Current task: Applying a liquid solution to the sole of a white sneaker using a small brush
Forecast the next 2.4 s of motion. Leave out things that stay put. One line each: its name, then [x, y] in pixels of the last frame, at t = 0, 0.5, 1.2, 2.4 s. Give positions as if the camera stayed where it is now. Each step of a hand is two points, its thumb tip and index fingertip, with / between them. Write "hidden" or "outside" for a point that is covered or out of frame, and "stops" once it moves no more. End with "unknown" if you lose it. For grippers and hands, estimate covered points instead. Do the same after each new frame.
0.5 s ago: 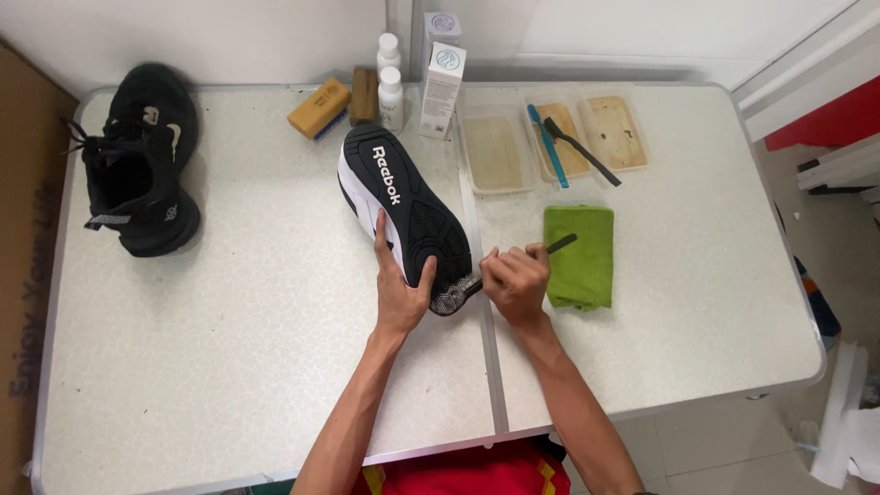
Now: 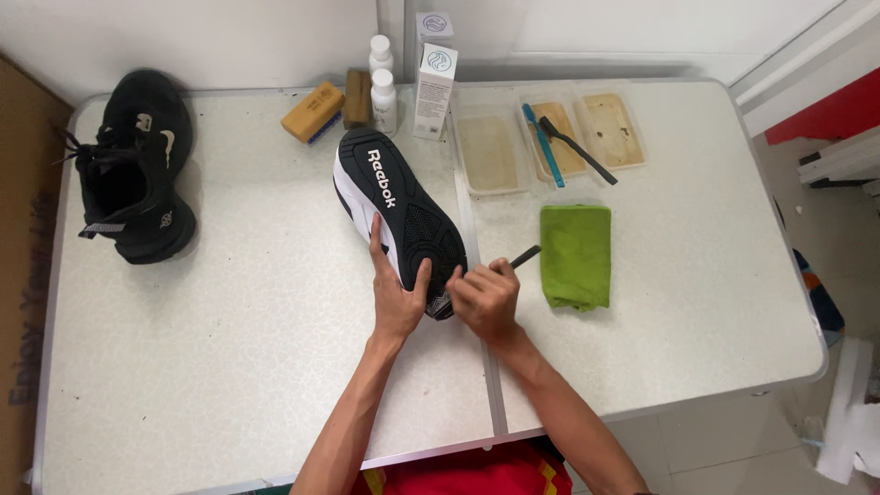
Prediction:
small black brush: [484, 281] [499, 268] [493, 275] [501, 275]
right hand: [457, 267]/[460, 298] [474, 253]/[470, 280] [471, 263]/[471, 292] [483, 263]/[482, 291]

